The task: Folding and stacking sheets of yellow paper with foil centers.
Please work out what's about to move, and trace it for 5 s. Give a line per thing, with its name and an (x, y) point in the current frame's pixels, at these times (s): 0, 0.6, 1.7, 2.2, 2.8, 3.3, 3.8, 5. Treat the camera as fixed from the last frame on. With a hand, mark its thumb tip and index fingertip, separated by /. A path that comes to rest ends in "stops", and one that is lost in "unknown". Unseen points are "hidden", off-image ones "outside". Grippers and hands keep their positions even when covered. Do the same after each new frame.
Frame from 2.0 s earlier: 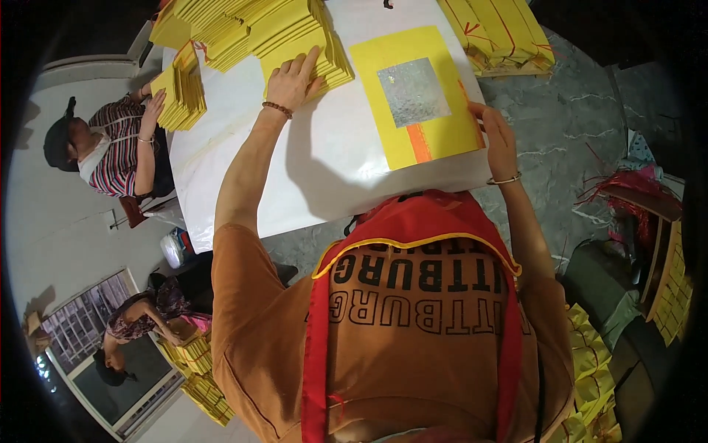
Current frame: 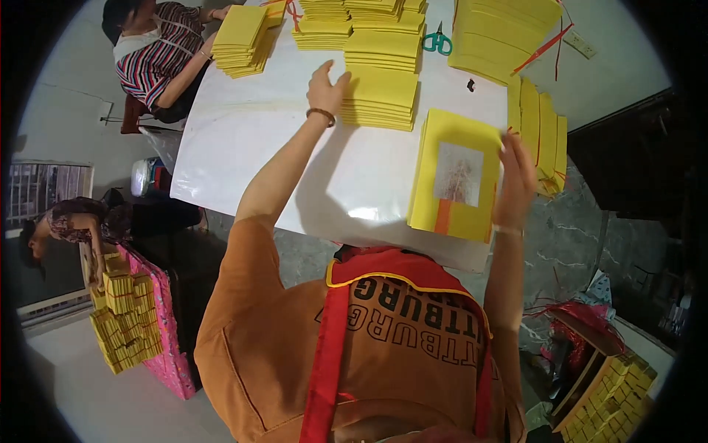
stack of folded yellow paper: (379, 97) (392, 101) (335, 62) (334, 63) (329, 63) (337, 63) (341, 59) (346, 57)
stack of folded yellow paper: (383, 50) (383, 50) (391, 54) (398, 58) (385, 53) (390, 54) (391, 56) (402, 53)
left hand: (354, 79)/(339, 65) (376, 96)/(376, 105) (315, 58)/(324, 61) (314, 56)/(323, 61) (310, 56)/(317, 58) (314, 56)/(320, 58) (319, 51)/(323, 51) (330, 48)/(328, 50)
right hand: (505, 154)/(501, 138) (412, 102)/(425, 92) (399, 65)/(425, 55) (417, 61)/(442, 65) (378, 60)/(384, 45) (377, 70)/(383, 62) (379, 69)/(387, 59) (400, 82)/(386, 51)

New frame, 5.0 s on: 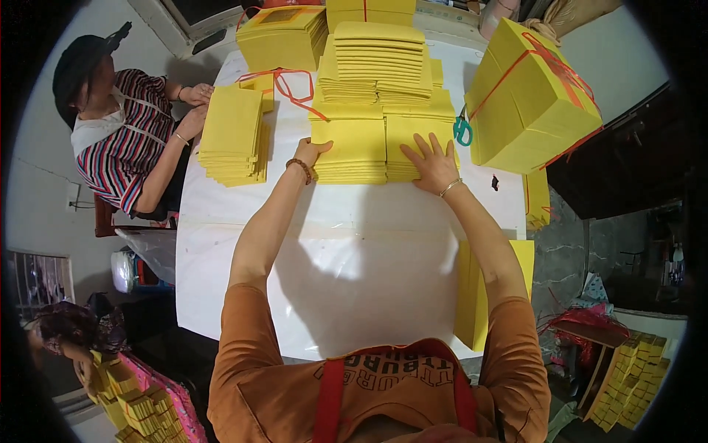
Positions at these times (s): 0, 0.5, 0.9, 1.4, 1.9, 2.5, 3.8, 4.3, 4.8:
pile of yellow foil-centered sheets: (492, 290) (492, 290) (492, 290) (492, 290) (492, 290) (492, 290) (492, 290) (501, 281) (502, 278)
left hand: (333, 142)/(326, 140) (332, 138)/(331, 137) (332, 136)/(330, 137) (331, 134)/(330, 134) (332, 124)/(335, 134) (350, 168)/(372, 136) (452, 263)/(446, 250) (458, 274)/(453, 257) (480, 296)/(473, 276)
right hand: (419, 182)/(403, 147) (413, 176)/(408, 141) (441, 144)/(451, 147) (441, 133)/(447, 137) (412, 154)/(413, 132) (409, 162)/(409, 138) (542, 249)/(527, 237) (526, 265)/(509, 254) (533, 293)/(527, 275)

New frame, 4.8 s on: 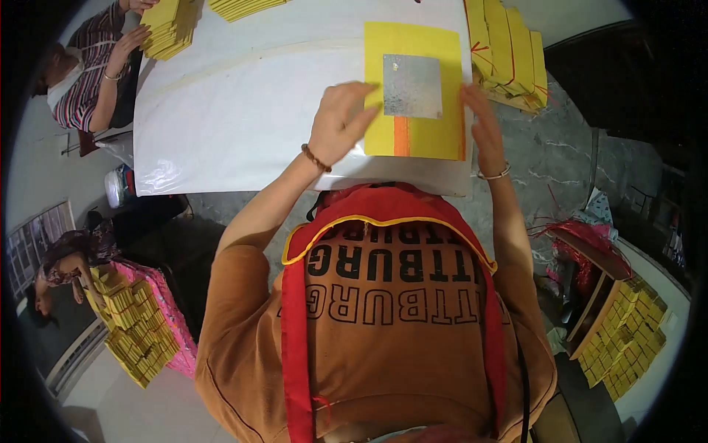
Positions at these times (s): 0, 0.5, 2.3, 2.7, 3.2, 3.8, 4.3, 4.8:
bunch of yellow foil-centered sheets: (413, 87) (412, 88) (417, 99) (419, 103) (425, 114) (417, 108) stops
left hand: (369, 103)/(361, 80) (396, 152)/(397, 139) (385, 128)/(398, 106) (382, 110)/(397, 100) (390, 129)/(387, 119) (384, 111)/(385, 107) (380, 101)/(381, 101) (398, 117)/(403, 85)
right hand: (471, 118)/(460, 92) (474, 121)/(445, 118) (451, 121)/(448, 109) (452, 125)/(445, 108) (451, 154)/(448, 140) (446, 130)/(452, 111) (445, 127)/(453, 111) (444, 124)/(451, 108)

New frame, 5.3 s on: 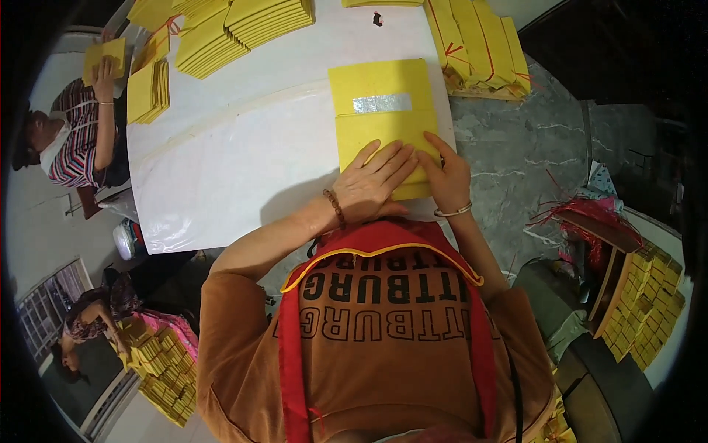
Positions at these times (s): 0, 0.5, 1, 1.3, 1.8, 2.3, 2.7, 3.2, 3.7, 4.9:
bunch of yellow foil-centered sheets: (388, 147) (381, 148) (378, 157) (377, 155) (279, 66) (285, 59) (283, 61) stops
left hand: (404, 208)/(415, 158) (388, 186)/(394, 148) (389, 193)/(402, 161) (387, 169)/(395, 139) (277, 76)/(285, 53) (302, 75)/(297, 55) (306, 76)/(297, 54) (371, 202)/(384, 176) (369, 176)/(369, 173) (369, 174)/(369, 175)
right hand: (421, 156)/(426, 136) (389, 211)/(388, 176) (399, 200)/(406, 162) (445, 173)/(454, 136) (433, 172)/(431, 145) (433, 171)/(426, 154) (435, 173)/(428, 150) (428, 160)/(421, 153) (444, 149)/(423, 148) (427, 164)/(422, 152)

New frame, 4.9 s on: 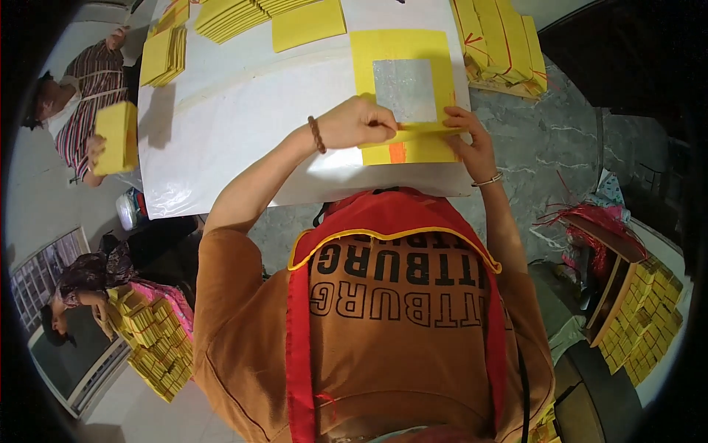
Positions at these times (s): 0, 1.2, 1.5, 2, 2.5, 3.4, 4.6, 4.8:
bunch of yellow foil-centered sheets: (405, 94) (409, 101) (409, 103) (409, 102) (407, 103) (407, 105) (305, 18) (309, 23)
left hand: (393, 135)/(392, 137) (380, 101)/(381, 109) (378, 103)/(383, 109) (373, 96)/(369, 104) (422, 165)/(433, 115) (409, 145)/(426, 105) (315, 32)/(317, 12) (319, 40)/(323, 19)
right hand: (449, 136)/(446, 123) (447, 120)/(464, 95) (443, 122)/(448, 107) (443, 119)/(447, 108) (441, 119)/(447, 106) (447, 148)/(451, 118) (460, 137)/(450, 125) (460, 136)/(450, 126)

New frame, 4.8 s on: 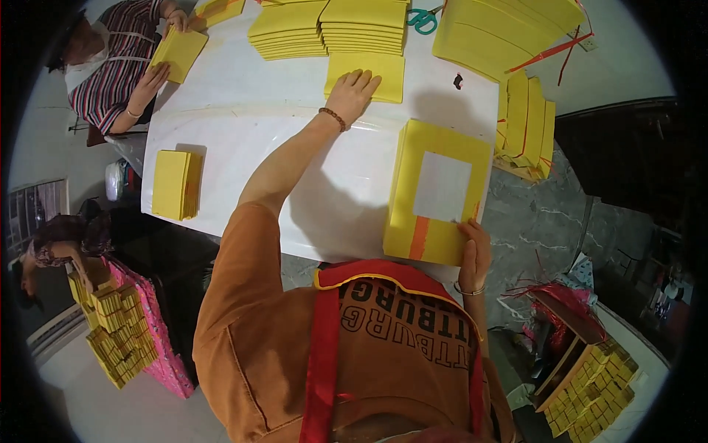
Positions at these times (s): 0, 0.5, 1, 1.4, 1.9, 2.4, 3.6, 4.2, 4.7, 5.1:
bunch of yellow foil-centered sheets: (442, 188) (442, 188) (442, 188) (442, 188) (440, 190) (441, 190) (442, 192) (433, 222) (435, 209) (432, 208)
left hand: (367, 96)/(378, 77) (363, 101)/(373, 78) (364, 99)/(370, 76) (368, 100)/(368, 73) (404, 248)/(424, 227) (408, 234)/(407, 228) (403, 242)/(416, 226) (392, 245)/(398, 238) (407, 204)/(408, 204) (404, 202)/(404, 201)
right hand: (471, 241)/(464, 227) (471, 240)/(465, 226) (468, 233)/(464, 222) (461, 231)/(462, 220) (459, 228)/(460, 216) (485, 224)/(466, 209) (458, 234)/(461, 224) (448, 261)/(448, 249) (455, 232)/(467, 208) (455, 227)/(467, 206)

